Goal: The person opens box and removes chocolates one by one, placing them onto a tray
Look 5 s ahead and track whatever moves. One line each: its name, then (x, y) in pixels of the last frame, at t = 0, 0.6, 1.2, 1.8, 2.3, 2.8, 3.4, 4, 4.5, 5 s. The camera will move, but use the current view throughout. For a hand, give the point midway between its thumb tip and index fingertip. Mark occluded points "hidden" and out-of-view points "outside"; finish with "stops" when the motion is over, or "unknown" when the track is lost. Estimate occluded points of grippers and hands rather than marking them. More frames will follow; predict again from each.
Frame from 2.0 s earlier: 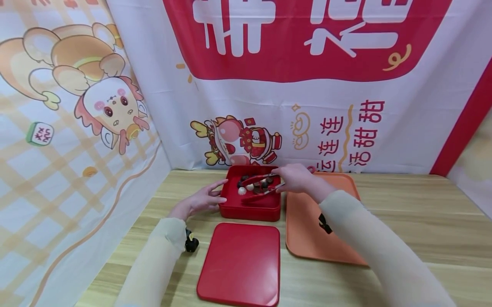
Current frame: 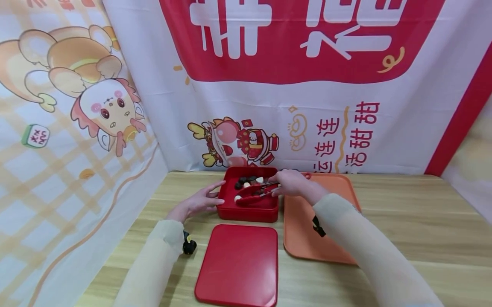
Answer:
red tongs: (268, 188) (269, 184) (285, 176) (310, 174) (332, 177) (348, 179) (353, 180) stops
round white chocolate: (238, 198) (237, 190) (248, 181) (271, 176) (291, 178) (306, 179) (315, 179) stops
right hand: (266, 188) (268, 183) (283, 176) (309, 175) (332, 178) (345, 181) (352, 181) stops

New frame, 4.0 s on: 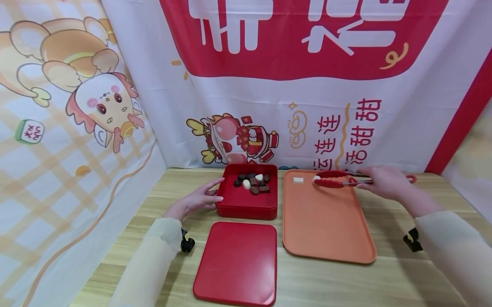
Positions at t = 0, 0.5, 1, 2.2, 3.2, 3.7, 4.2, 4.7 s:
red tongs: (352, 179) (350, 181) (352, 180) (340, 170) (304, 174) (289, 179) (282, 180) (279, 183)
right hand: (351, 181) (348, 182) (350, 182) (338, 173) (302, 175) (289, 179) (281, 183) (278, 184)

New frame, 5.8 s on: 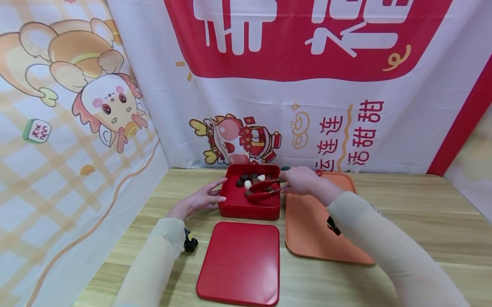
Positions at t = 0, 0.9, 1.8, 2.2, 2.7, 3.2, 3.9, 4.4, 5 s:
red tongs: (274, 186) (279, 184) (326, 166) (346, 165) (369, 170) (380, 178) (374, 183) stops
oval brown chocolate: (248, 194) (245, 190) (286, 163) (304, 162) (326, 168) (338, 176) (337, 181) stops
right hand: (277, 188) (279, 184) (328, 168) (347, 167) (368, 173) (378, 180) (373, 185) stops

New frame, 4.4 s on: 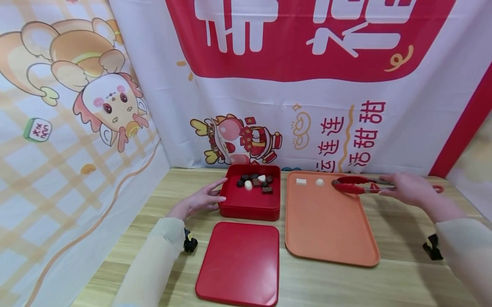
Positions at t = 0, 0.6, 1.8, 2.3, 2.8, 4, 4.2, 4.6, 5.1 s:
red tongs: (374, 185) (375, 184) (322, 176) (296, 176) (282, 168) (275, 173) (270, 176) (273, 177) (275, 178)
rectangular brown chocolate: (267, 189) (267, 189) (267, 189) (267, 189) (267, 189) hidden hidden (257, 198) (257, 197)
right hand: (372, 188) (373, 186) (320, 176) (292, 175) (281, 166) (275, 172) (271, 174) (275, 174) (278, 176)

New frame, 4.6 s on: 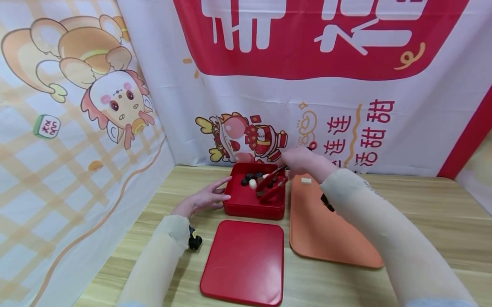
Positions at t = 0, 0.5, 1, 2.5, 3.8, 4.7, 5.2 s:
red tongs: (278, 177) (280, 178) (285, 171) (342, 181) (344, 192) (333, 174) (303, 174)
rectangular brown chocolate: (261, 197) (262, 196) (258, 186) (301, 182) (308, 196) stops
right hand: (280, 173) (283, 176) (286, 170) (339, 182) (343, 194) (331, 175) (302, 174)

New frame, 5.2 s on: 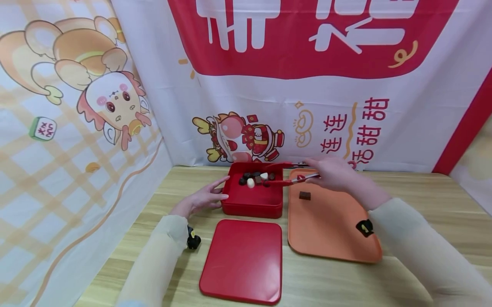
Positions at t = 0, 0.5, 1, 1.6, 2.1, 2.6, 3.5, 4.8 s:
red tongs: (300, 172) (283, 177) (275, 180) (274, 184) (271, 186) (270, 186) (298, 176) (360, 190)
oval white chocolate: (251, 182) (251, 182) (251, 182) (246, 188) (242, 191) (242, 191) (260, 175) (319, 183)
right hand: (299, 172) (281, 177) (276, 180) (273, 184) (269, 188) (270, 187) (299, 179) (361, 194)

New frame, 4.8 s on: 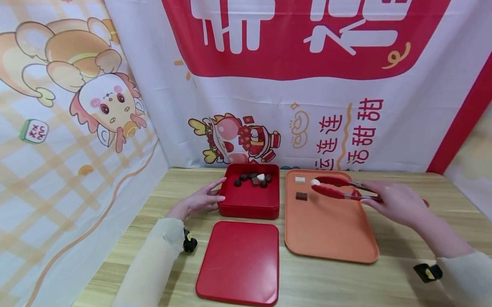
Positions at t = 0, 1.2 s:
red tongs: (356, 190) (359, 201)
oval white chocolate: (315, 183) (321, 196)
right hand: (356, 194) (361, 206)

